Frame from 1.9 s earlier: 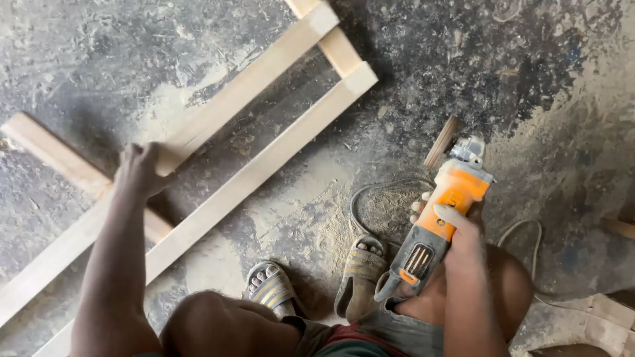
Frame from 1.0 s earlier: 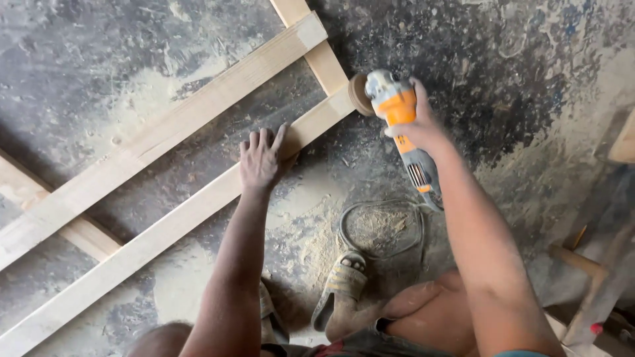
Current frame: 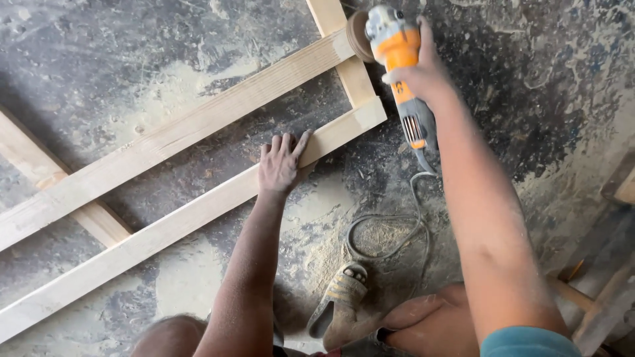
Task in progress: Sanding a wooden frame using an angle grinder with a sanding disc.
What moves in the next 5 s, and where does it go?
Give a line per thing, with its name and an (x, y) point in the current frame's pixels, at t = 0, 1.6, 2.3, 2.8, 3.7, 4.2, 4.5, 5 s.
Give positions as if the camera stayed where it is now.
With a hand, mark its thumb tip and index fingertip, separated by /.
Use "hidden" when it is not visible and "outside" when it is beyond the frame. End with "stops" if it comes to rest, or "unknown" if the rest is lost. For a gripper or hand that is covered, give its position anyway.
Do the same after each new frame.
orange and gray angle grinder: (401, 62) (502, 234) (474, 230) (157, 228) (55, 336) (61, 338) (199, 293) (461, 261)
wooden slat frame: (74, 192) (145, 200) (320, 166) (290, 184) (304, 180) (340, 163) (332, 174) (430, 128)
left hand: (314, 160)/(305, 128) (180, 284)/(175, 250) (276, 239)/(258, 216) (191, 232)/(153, 221) (177, 246)/(164, 233) (204, 236)/(194, 224) (193, 250)/(149, 241) (198, 270)/(193, 276)
right hand: (393, 81)/(421, 15) (528, 224)/(533, 179) (466, 241)/(474, 187) (178, 243)/(105, 190) (80, 341)/(1, 318) (93, 342)/(19, 322) (196, 327)/(172, 233) (447, 274)/(463, 240)

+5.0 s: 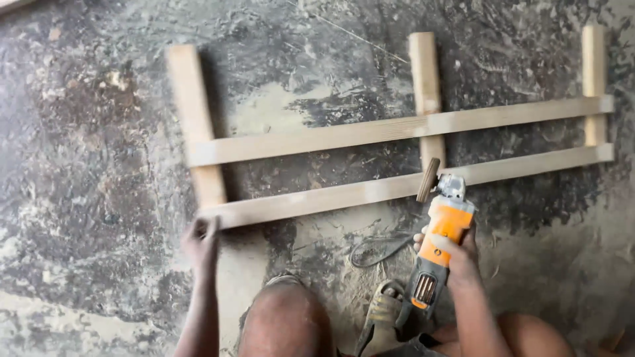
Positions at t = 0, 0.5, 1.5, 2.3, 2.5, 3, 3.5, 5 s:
orange and gray angle grinder: (444, 231) (359, 175) (392, 147) (317, 150) (335, 150) (356, 156) (344, 159) (427, 137)
wooden slat frame: (430, 125) (490, 103) (501, 105) stops
left hand: (218, 218)/(212, 225) (301, 202)/(286, 198) (304, 206)/(286, 202) (304, 206)/(286, 201) (304, 205)/(287, 200) (304, 208)/(287, 202) (307, 209)/(290, 201) (299, 203)/(289, 199)
right hand: (431, 239)/(448, 216) (347, 182)/(376, 145) (384, 156)/(413, 119) (314, 161)/(329, 119) (325, 161)/(347, 121) (346, 166)/(373, 130) (341, 171)/(358, 130) (428, 151)/(442, 110)

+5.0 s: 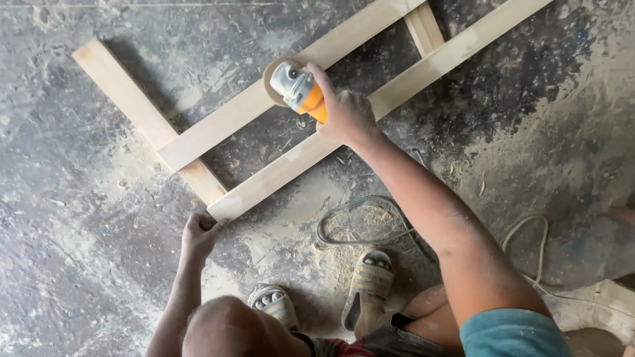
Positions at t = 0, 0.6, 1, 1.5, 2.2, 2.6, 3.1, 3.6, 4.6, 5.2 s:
orange and gray angle grinder: (316, 103) (437, 33) (298, 109) (317, 93) (218, 161) (272, 131) (225, 161) (270, 242) (248, 231) (252, 240)
left hand: (226, 224)/(213, 223) (226, 226)/(213, 225) (224, 222)/(209, 223) (221, 225)/(206, 225) (224, 221)/(207, 221) (229, 220)/(211, 219) (236, 219)/(216, 216) (167, 187)/(164, 185) (203, 147)/(188, 142) (208, 147)/(191, 143)
right hand: (327, 118)/(315, 63) (428, 55)/(455, 12) (306, 122)/(302, 62) (328, 110)/(320, 50) (238, 171)/(219, 120) (273, 149)/(279, 95) (225, 179)/(222, 126) (267, 251)/(274, 210) (252, 236)/(250, 199) (257, 245)/(252, 207)

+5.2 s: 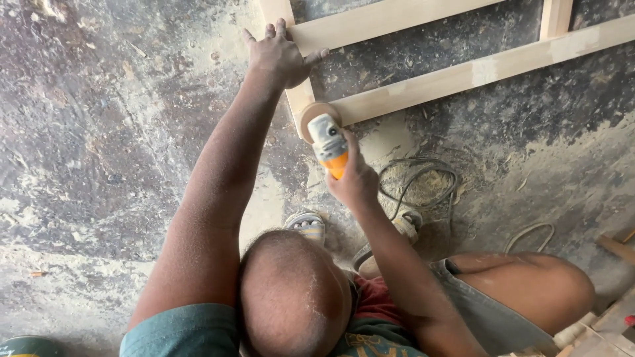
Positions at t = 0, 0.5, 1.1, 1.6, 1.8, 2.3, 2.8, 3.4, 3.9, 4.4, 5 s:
orange and gray angle grinder: (336, 165) (333, 167) (361, 152) (347, 149) (367, 147) (376, 147) (456, 117) (446, 132) (478, 105) (490, 96) (423, 121)
left hand: (325, 53)/(296, 45) (326, 53)/(294, 42) (328, 54)/(289, 39) (327, 51)/(288, 46) (327, 54)/(289, 43) (318, 54)/(279, 45) (319, 52)/(284, 44) (325, 58)/(269, 40) (316, 60)/(265, 60) (318, 56)/(269, 40) (339, 61)/(277, 37)
right hand: (335, 172)/(351, 131) (332, 174)/(347, 133) (351, 162)/(375, 124) (344, 158)/(366, 118) (359, 157)/(386, 119) (370, 156)/(395, 113) (440, 128)/(480, 93) (439, 137)/(466, 102) (464, 117)/(507, 81) (475, 112)/(516, 71) (426, 127)/(448, 92)

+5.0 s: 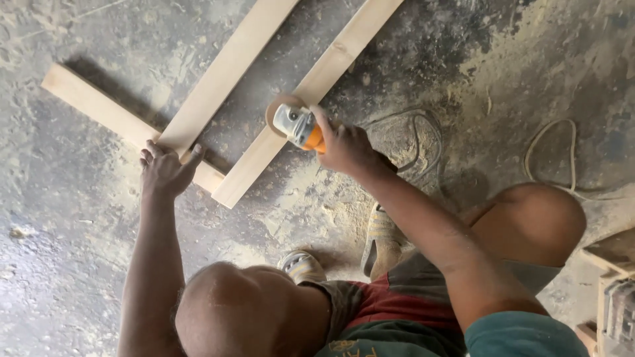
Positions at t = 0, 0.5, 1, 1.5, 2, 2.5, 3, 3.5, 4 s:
orange and gray angle grinder: (317, 139) (415, 54) (355, 97) (433, 5) (382, 80) (398, 36) (342, 97) (446, 74) (411, 143)
wooden slat frame: (293, 15) (293, 15) (293, 15) (293, 15) (293, 15) (293, 15) (293, 15) (293, 15) outside
left hand: (212, 145)/(167, 154) (205, 150)/(171, 163) (204, 146)/(175, 161) (213, 137)/(174, 154) (204, 145)/(177, 155) (206, 144)/(182, 166) (212, 132)/(178, 154) (219, 138)/(184, 145) (216, 120)/(194, 102)
right hand: (326, 141)/(318, 102) (411, 72)/(431, 17) (361, 110)/(359, 65) (407, 50)/outside (382, 94)/(384, 47) (397, 60)/(414, 10) (347, 101)/(341, 60) (438, 56)/(445, 48) (403, 141)/(407, 130)

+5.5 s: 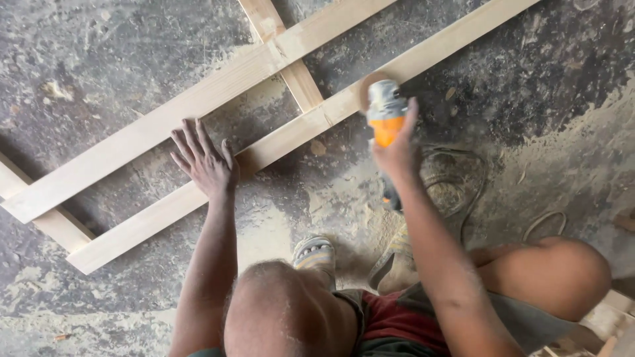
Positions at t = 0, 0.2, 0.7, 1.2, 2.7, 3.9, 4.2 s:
orange and gray angle grinder: (388, 130) (324, 166) (395, 120) (394, 118) (365, 130) (355, 142) (261, 110)
left hand: (225, 137)/(195, 118) (222, 140)/(195, 118) (228, 139)/(196, 118) (232, 140)/(199, 118) (235, 140)/(200, 119) (222, 136)/(183, 122) (217, 144)/(177, 124)
right hand: (375, 141)/(409, 99) (328, 172)/(334, 128) (384, 132)/(415, 89) (384, 132)/(413, 92) (359, 144)/(379, 100) (357, 145)/(368, 97) (268, 125)/(263, 71)

